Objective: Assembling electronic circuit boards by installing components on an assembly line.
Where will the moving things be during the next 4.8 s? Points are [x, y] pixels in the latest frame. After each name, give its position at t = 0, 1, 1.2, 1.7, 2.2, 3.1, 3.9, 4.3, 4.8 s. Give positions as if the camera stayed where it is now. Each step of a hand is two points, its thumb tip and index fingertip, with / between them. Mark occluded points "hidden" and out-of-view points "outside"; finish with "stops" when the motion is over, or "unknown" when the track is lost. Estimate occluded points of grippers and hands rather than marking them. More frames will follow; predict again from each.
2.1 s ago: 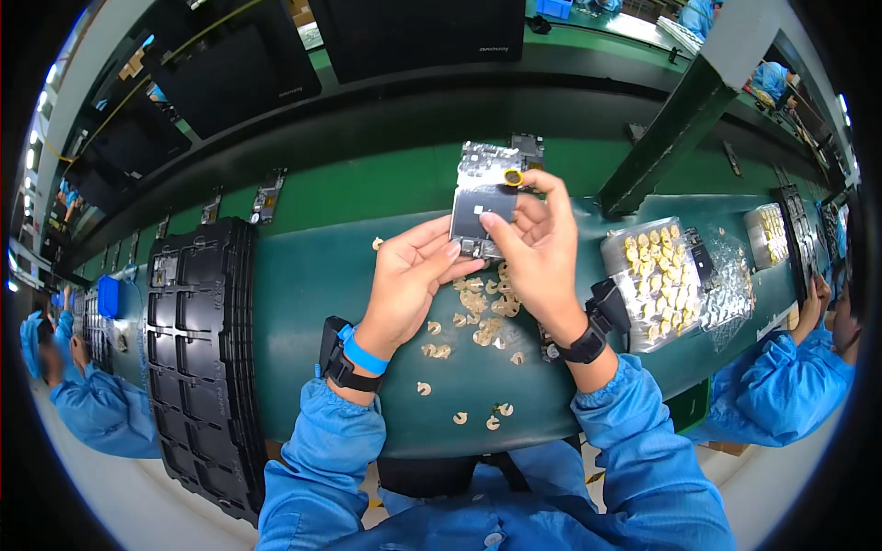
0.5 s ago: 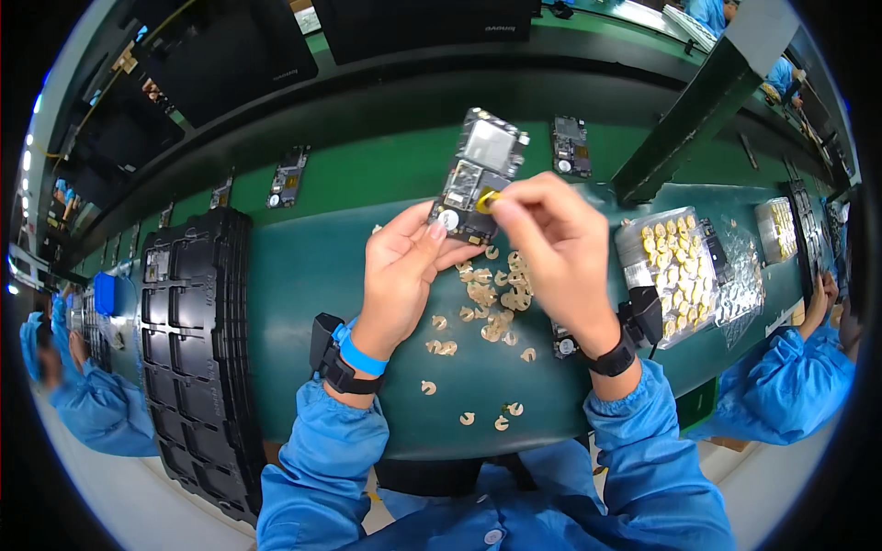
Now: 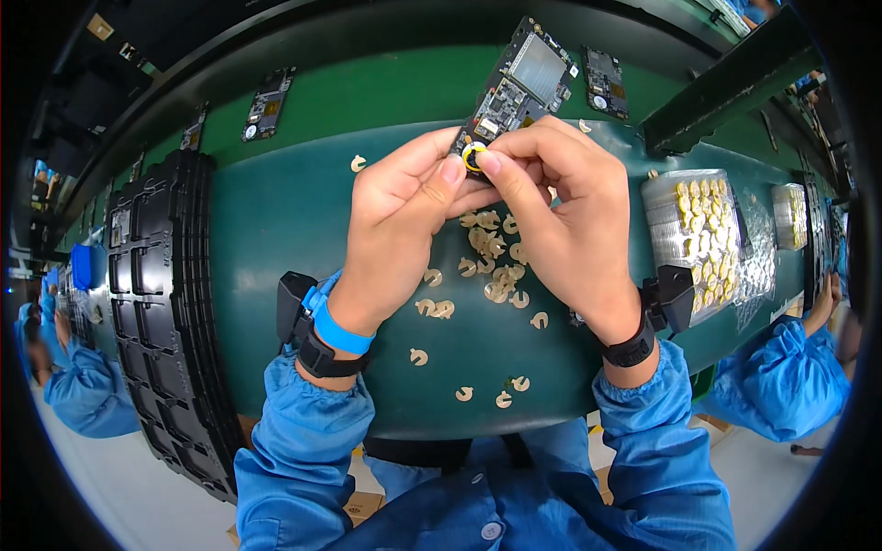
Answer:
black circuit board: [537, 76] [516, 122] [506, 123] [502, 132] [494, 135] [483, 105] [481, 43] [588, 41] [588, 41]
black circuit board: [269, 103] [269, 103] [269, 103] [269, 103] [269, 103] [269, 103] [269, 103] [362, 42] [408, 53]
yellow-rimmed coin battery: [474, 157] [476, 165] [470, 165] [464, 167] [458, 165] [448, 164] [465, 66] [587, 59] [587, 59]
right hand: [493, 161]/[503, 161] [495, 158]/[502, 153] [495, 157]/[498, 149] [494, 159]/[495, 148] [498, 161]/[476, 134] [485, 174]/[467, 142] [517, 57]/[539, 48] [359, 83]/[376, 39] [598, 164]/[620, 134]

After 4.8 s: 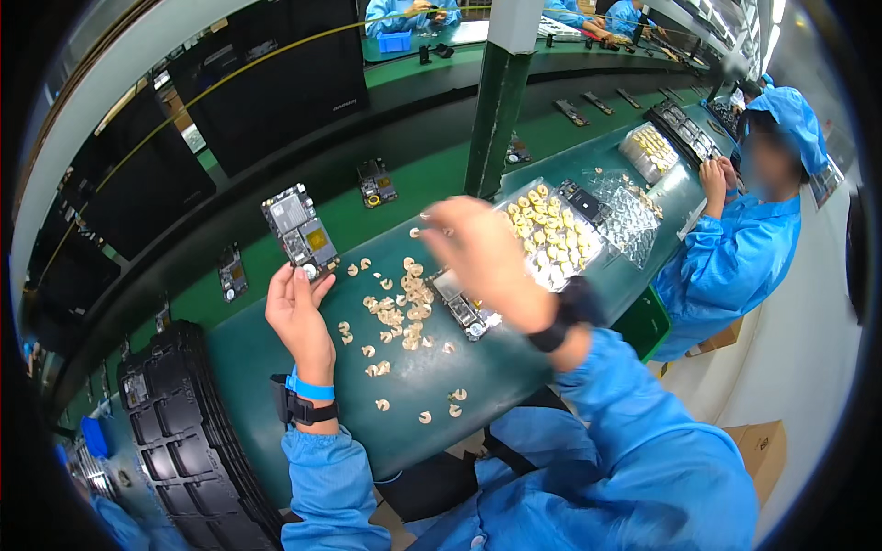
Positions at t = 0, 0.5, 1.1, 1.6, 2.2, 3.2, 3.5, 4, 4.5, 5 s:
black circuit board: [300, 233] [330, 233] [367, 259] [357, 253] [350, 242] [364, 256] [361, 251] [366, 242] [382, 237] [378, 239]
yellow-rimmed coin battery: hidden [520, 228] [379, 279] [362, 276] [367, 272] [371, 261] [362, 276] [372, 268] [372, 277] [371, 279]
left hand: [300, 269]/[303, 258] [315, 267]/[318, 253] [368, 284]/[375, 285] [354, 279]/[363, 278] [358, 279]/[360, 273] [356, 278]/[364, 273] [352, 279]/[364, 275] [361, 280]/[362, 263] [358, 273]/[362, 250] [356, 275]/[360, 250]
right hand: [430, 237]/[434, 212] [534, 243]/[533, 234] [382, 265]/[384, 261] [373, 274]/[375, 273] [379, 278]/[381, 272] [384, 265]/[379, 257] [383, 282]/[369, 270] [380, 265]/[383, 260] [380, 271]/[388, 269] [380, 272]/[385, 268]

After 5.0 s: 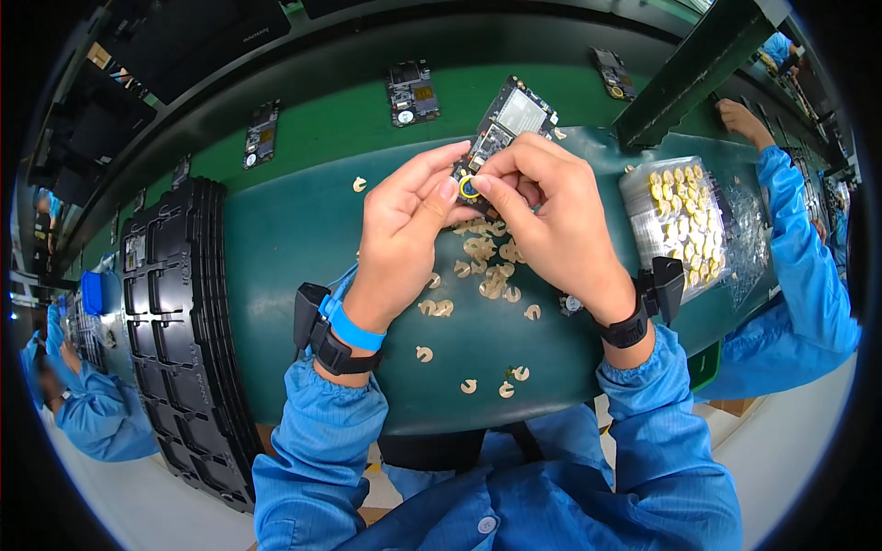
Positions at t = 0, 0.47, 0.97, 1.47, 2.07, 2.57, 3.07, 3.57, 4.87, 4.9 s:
black circuit board: [506, 138] [505, 138] [502, 137] [504, 122] [491, 121] [460, 106] [461, 82] stops
black circuit board: [411, 92] [411, 92] [411, 92] [411, 92] [411, 92] [471, 82] [499, 79] [491, 80] [465, 129] [465, 128]
yellow-rimmed coin battery: [469, 187] [474, 182] [468, 177] [450, 175] [433, 176] [385, 144] [596, 78] stops
left hand: [453, 177]/[466, 144] [454, 176]/[467, 143] [465, 185]/[470, 143] [456, 178]/[456, 132] [445, 174]/[448, 136] [400, 152]/[389, 126] [392, 158]/[389, 139] [428, 164]/[439, 162] [436, 170]/[442, 136] [435, 171]/[445, 143]
right hand: [490, 184]/[498, 181] [488, 183]/[497, 181] [487, 183]/[500, 184] [482, 181]/[483, 167] [478, 186]/[472, 170] [461, 105]/[467, 122] [501, 81]/[525, 59] [483, 88]/[515, 64] [635, 333]/[644, 321] [635, 332]/[643, 319]

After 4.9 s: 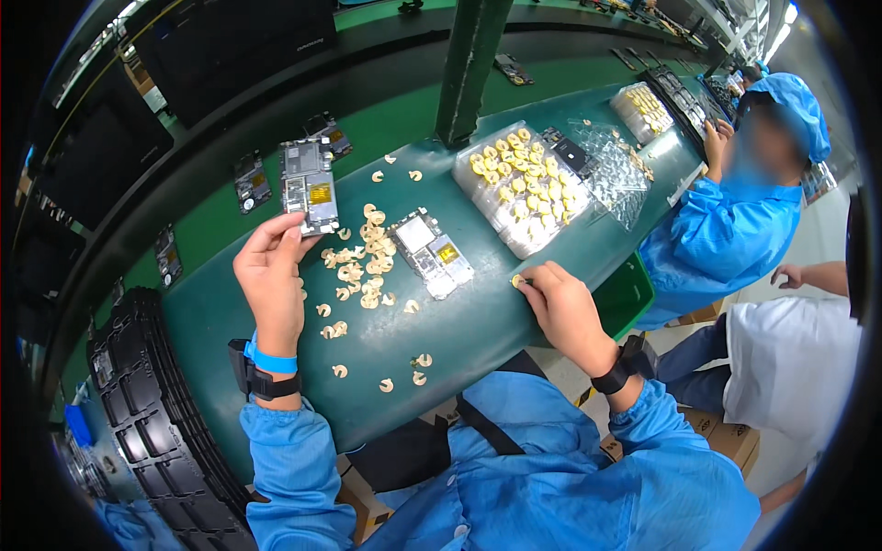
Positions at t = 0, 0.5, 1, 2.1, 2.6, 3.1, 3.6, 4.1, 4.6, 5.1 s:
black circuit board: [309, 186] [351, 206] [287, 182] [282, 192] [302, 202] [300, 194] [306, 185] [310, 185] [303, 182] [302, 185]
yellow-rimmed coin battery: [517, 280] [321, 252] [269, 218] [268, 219] [291, 204] [284, 217] [301, 201] [296, 228] [290, 226] [286, 231]
left hand: [294, 227]/[296, 203] [326, 246]/[345, 246] [289, 223]/[299, 216] [280, 228]/[285, 221] [303, 226]/[311, 217] [300, 226]/[308, 219] [302, 226]/[294, 190] stops
right hand: [526, 291]/[530, 278] [365, 253]/[348, 245] [310, 221]/[309, 210] [336, 227]/[336, 225] [327, 212]/[319, 200] [327, 215]/[314, 201] [332, 195]/[336, 195] [327, 218]/[332, 215] [326, 220]/[333, 215] [320, 221]/[325, 218]

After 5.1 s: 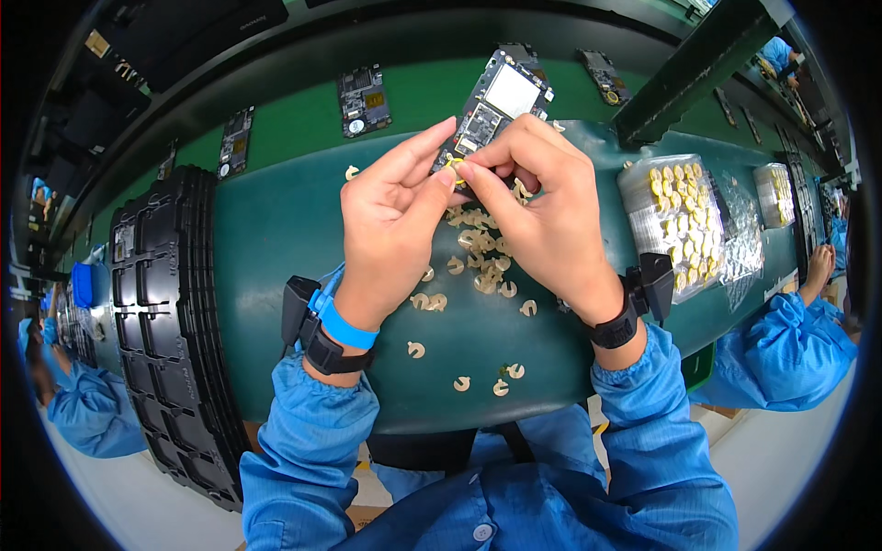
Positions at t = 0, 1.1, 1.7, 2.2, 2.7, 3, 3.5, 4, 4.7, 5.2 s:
black circuit board: [495, 117] [466, 57] [624, 52] stops
black circuit board: [362, 101] [362, 101] [359, 74] [434, 79] [479, 102] [523, 100] [482, 106] [510, 115] [503, 110] [460, 112]
yellow-rimmed coin battery: [455, 171] [463, 78] [630, 67] stops
yellow-rimmed coin battery: hidden hidden hidden hidden [674, 168] [457, 152] [424, 159] [435, 161] [452, 165] [422, 155]
left hand: [452, 170]/[453, 120] [389, 150]/[369, 119] [382, 136]/[374, 122] [397, 145]/[401, 124] [402, 156]/[408, 129] [430, 167]/[439, 151] [418, 162]/[427, 163] [422, 164]/[433, 162] [439, 172]/[442, 161] [411, 154]/[419, 149]
right hand: [475, 169]/[484, 167] [469, 76]/[482, 57] [387, 102]/[396, 54] [673, 205]/[677, 187] [674, 187]/[676, 174] [482, 150]/[479, 146] [450, 159]/[451, 158] [454, 179]/[453, 164] [472, 186]/[474, 173] [481, 195]/[509, 198]

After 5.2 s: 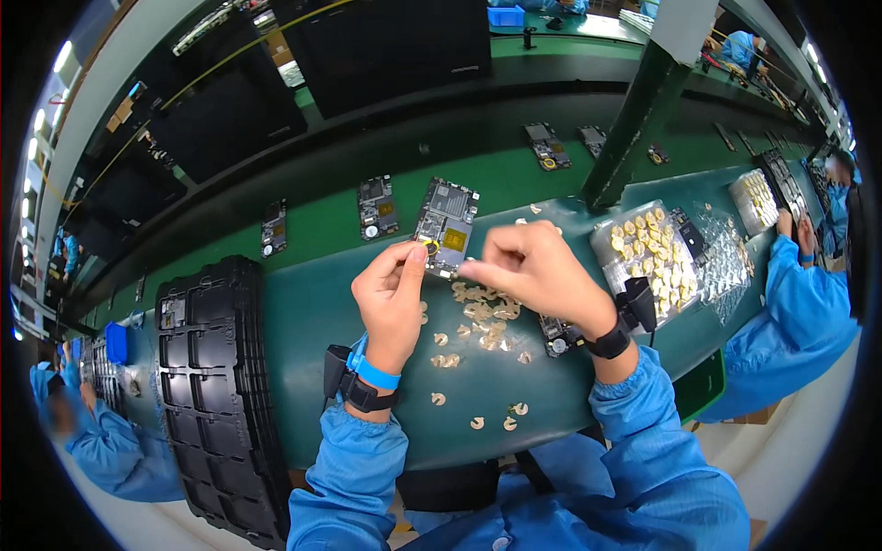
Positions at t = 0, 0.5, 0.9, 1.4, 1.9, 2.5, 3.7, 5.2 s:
black circuit board: [445, 226] [467, 231] [467, 225] [478, 209] [479, 208] [472, 209] [470, 208] [449, 202]
yellow-rimmed coin battery: [430, 248] [446, 253] [454, 253] [457, 255] [458, 255] [458, 255] [453, 253] [439, 243]
left hand: [422, 248]/[428, 243] [436, 252]/[448, 253] [445, 258]/[451, 250] [446, 257]/[445, 222] [448, 256]/[449, 221] [448, 256]/[446, 223] [447, 255]/[445, 220] [433, 240]/[431, 222]
right hand: [474, 274]/[496, 273] [471, 261]/[467, 253] [470, 259]/[468, 251] [470, 251]/[473, 252] [472, 255]/[479, 255] [470, 251]/[474, 251] [465, 251]/[472, 248] [453, 219]/[463, 223]

